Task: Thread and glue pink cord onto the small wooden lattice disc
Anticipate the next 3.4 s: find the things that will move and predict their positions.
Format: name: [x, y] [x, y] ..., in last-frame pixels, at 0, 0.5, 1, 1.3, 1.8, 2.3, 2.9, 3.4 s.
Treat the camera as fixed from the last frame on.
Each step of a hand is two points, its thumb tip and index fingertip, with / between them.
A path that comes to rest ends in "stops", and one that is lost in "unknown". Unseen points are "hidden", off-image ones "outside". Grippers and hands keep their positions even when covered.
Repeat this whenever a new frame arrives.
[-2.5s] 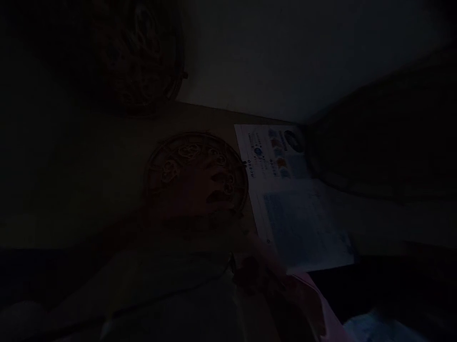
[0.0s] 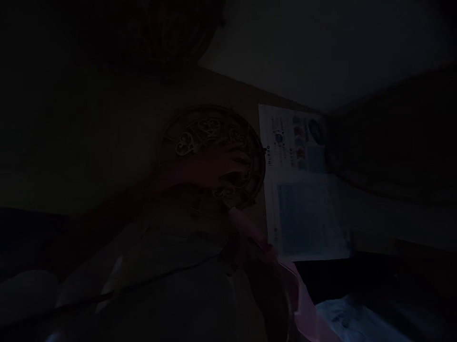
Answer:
pink hot glue gun: [251, 236] [250, 236] [252, 234] [255, 229] [256, 229] [255, 227] stops
right hand: [245, 242]/[244, 231] [245, 243]/[242, 233] [244, 240]/[242, 230] [248, 234]/[245, 227] [235, 195]/[231, 196] [232, 195]/[228, 195] [233, 212]/[232, 208] [236, 203]/[231, 201]

